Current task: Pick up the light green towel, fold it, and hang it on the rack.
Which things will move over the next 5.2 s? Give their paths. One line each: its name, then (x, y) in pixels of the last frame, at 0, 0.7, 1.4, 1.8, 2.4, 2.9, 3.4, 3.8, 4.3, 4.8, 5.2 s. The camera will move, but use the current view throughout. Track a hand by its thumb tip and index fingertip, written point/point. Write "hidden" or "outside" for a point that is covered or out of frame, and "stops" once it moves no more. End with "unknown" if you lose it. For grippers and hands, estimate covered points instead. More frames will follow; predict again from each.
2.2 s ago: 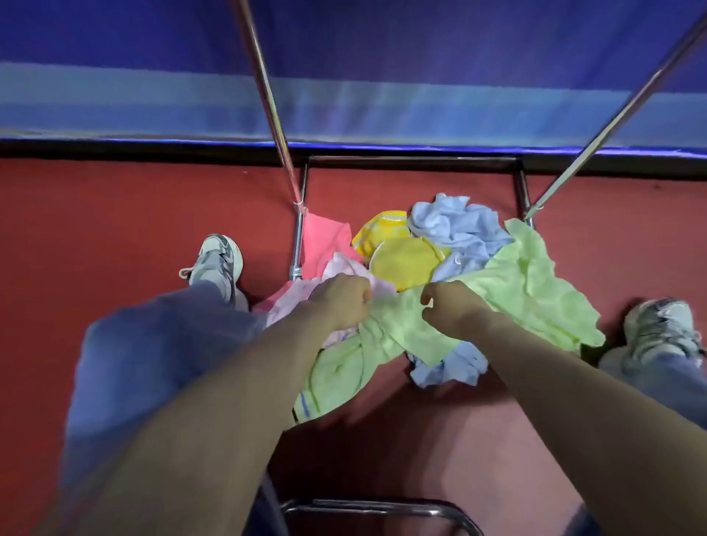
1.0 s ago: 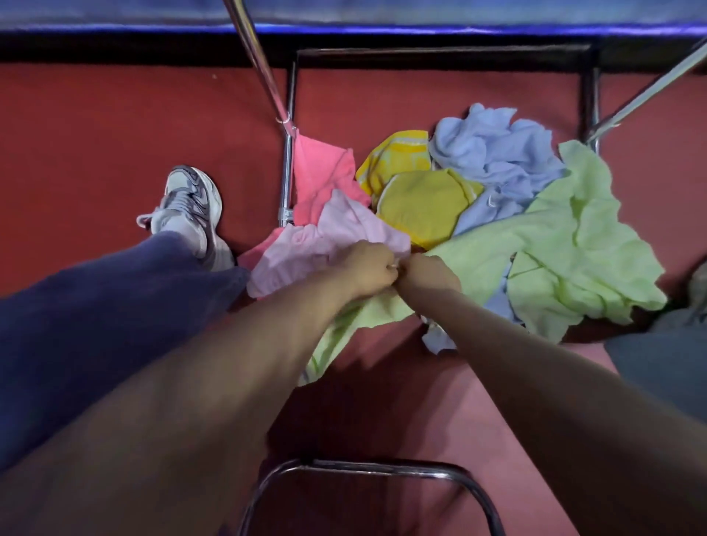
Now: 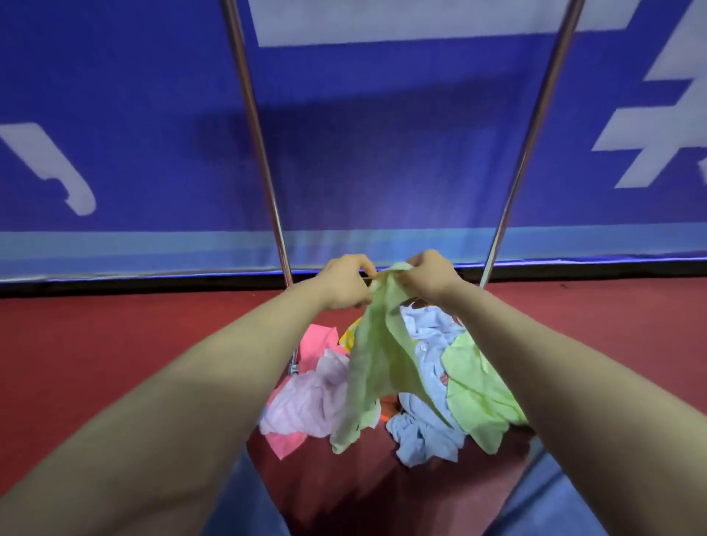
light green towel with stripes: (383, 348) (381, 342) (381, 297) (394, 315) (358, 329) (365, 340) (360, 347) (363, 349) (362, 341) stops
left hand: (366, 300)/(374, 282) (402, 227)/(380, 245) (304, 194)/(298, 215) (296, 357)/(295, 362) (288, 347)/(286, 357) (309, 305)/(302, 315) (342, 307)/(336, 321) (359, 321)/(347, 331) (361, 317)/(361, 320) (358, 323)/(367, 319) (364, 325)/(366, 321)
right hand: (402, 279)/(404, 290) (403, 292)/(401, 297) (481, 238)/(476, 237) (473, 354)/(476, 353) (471, 300)/(469, 304) (453, 281)/(455, 287) (386, 294)/(390, 307) (365, 313)/(368, 312) (375, 318)/(366, 314) (366, 317)/(370, 314) (365, 317)/(376, 318)

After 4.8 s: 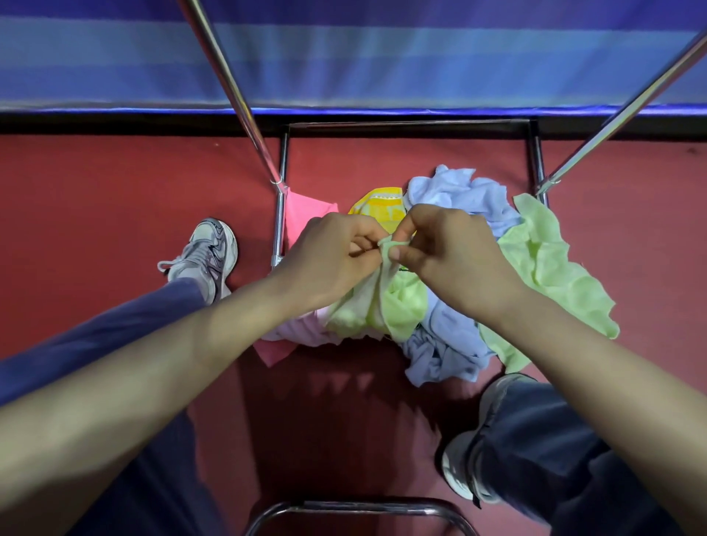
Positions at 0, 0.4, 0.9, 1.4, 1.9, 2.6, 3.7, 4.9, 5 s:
light green towel with stripes: (382, 296) (382, 298) (369, 261) (358, 238) (394, 283) (379, 281) (379, 289) (369, 279) (367, 276)
left hand: (371, 256)/(390, 251) (382, 263)/(387, 256) (340, 205)/(338, 214) (306, 190)/(302, 181) (368, 295)/(423, 271) (363, 255)/(387, 234) (367, 240)/(377, 251) (387, 250)/(385, 238) (385, 236)/(390, 231)
right hand: (388, 249)/(397, 247) (387, 249)/(408, 253) (400, 272)/(421, 281) (431, 198)/(434, 212) (449, 204)/(456, 222) (395, 254)/(403, 243) (400, 248)/(413, 239) (379, 247)/(379, 223) (376, 254)/(374, 238)

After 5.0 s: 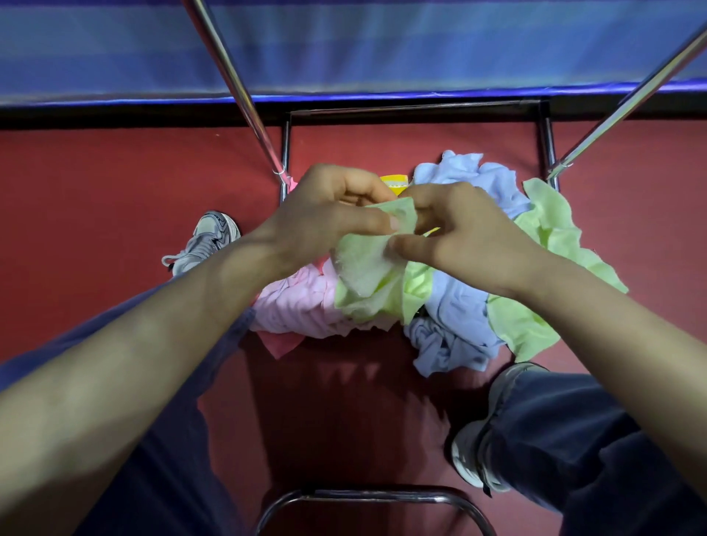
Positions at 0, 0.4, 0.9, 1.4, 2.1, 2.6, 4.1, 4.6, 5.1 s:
light green towel with stripes: (376, 267) (337, 195) (346, 244) (401, 213) (392, 227) (403, 231) (412, 216) (395, 222) (435, 239)
left hand: (395, 226)/(400, 220) (302, 107)/(324, 112) (309, 147)/(325, 150) (360, 168)/(364, 160) (386, 213)/(414, 174) (396, 250)/(432, 180) (423, 263)/(423, 235) (403, 239)/(405, 220) (416, 290)/(431, 269)
right hand: (385, 245)/(382, 228) (391, 287)/(422, 286) (389, 323)/(402, 328) (420, 211)/(398, 199) (409, 232)/(375, 213) (401, 223)/(363, 211) (490, 153)/(446, 135) (416, 187)/(384, 191) (514, 117)/(477, 112)

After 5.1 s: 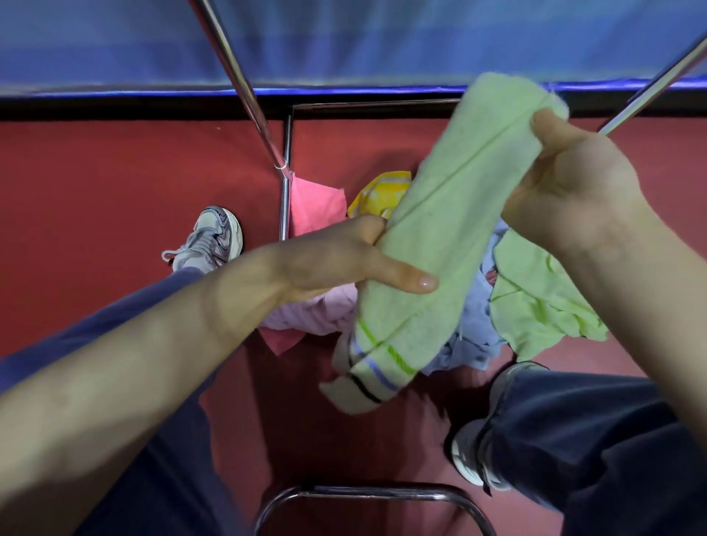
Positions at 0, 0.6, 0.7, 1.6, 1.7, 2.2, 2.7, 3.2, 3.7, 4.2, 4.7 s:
light green towel with stripes: (442, 238) (410, 241) (416, 233) (404, 214) (390, 214) (399, 225) (397, 237) (468, 321) hidden hidden (402, 505)
left hand: (421, 289)/(437, 268) (403, 216)/(409, 218) (401, 224)/(411, 216) (355, 192)/(360, 188) (336, 176)/(340, 173) (358, 186)/(368, 192) (391, 198)/(383, 168) (450, 257)/(485, 220) unknown
right hand: (525, 112)/(487, 107) (412, 213)/(406, 202) (431, 206)/(428, 198) (461, 156)/(430, 151) (449, 179)/(429, 153) (458, 147)/(431, 167) (402, 185)/(395, 162) (441, 169)/(467, 123) unknown

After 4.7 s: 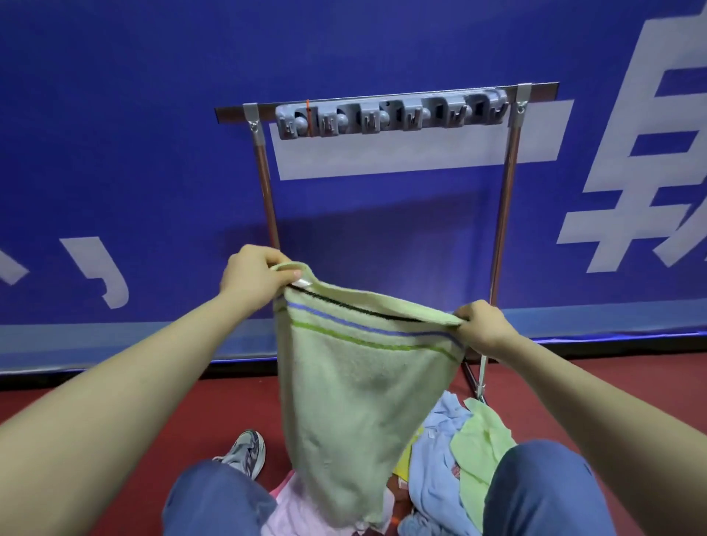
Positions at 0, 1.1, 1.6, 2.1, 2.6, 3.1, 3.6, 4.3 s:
light green towel with stripes: (356, 387) (380, 359) (367, 404) (362, 400) (363, 402) (359, 406) (358, 404) (368, 398)
left hand: (300, 272)/(294, 272) (321, 301)/(309, 303) (337, 385)/(330, 387) (367, 385)/(364, 385) (364, 384)/(366, 378) (362, 386)/(366, 381) (364, 379)/(368, 376) (358, 381)/(366, 375)
right hand: (461, 331)/(462, 339) (477, 270)/(478, 275) (412, 351)/(421, 364) (368, 379)/(367, 380) (371, 381)/(371, 380) (365, 387)/(368, 383) (365, 381)/(365, 388) (373, 384)/(380, 386)

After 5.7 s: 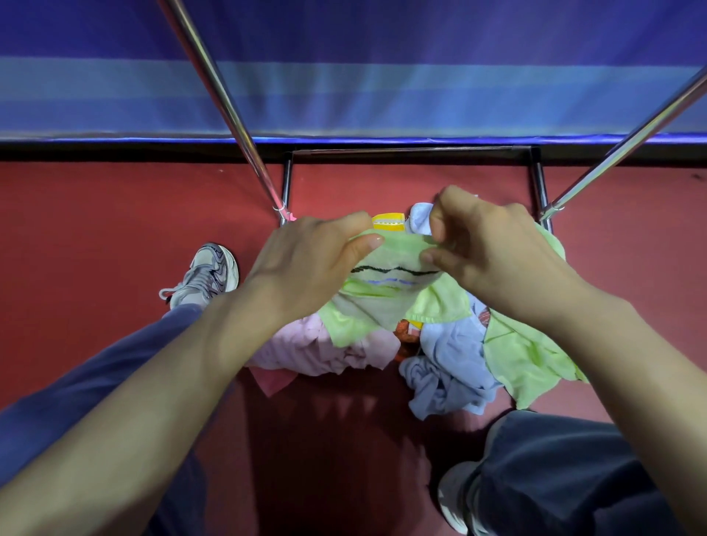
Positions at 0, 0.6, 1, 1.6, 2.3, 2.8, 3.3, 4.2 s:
light green towel with stripes: (387, 287) (389, 290) (392, 291) (395, 296) (373, 298) (371, 302) (366, 303) (372, 304)
left hand: (381, 236)/(355, 242) (387, 255)/(364, 257) (387, 243)/(356, 263) (362, 261)/(395, 258) (374, 269)/(383, 235) (381, 278)/(375, 236) (370, 272)/(371, 230) (374, 261)/(385, 233)
right hand: (430, 255)/(445, 237) (432, 247)/(447, 252) (432, 242)/(436, 239) (437, 243)/(441, 243) (398, 279)/(390, 262) (398, 282)/(392, 272) (399, 285)/(392, 280) (406, 261)/(418, 254)

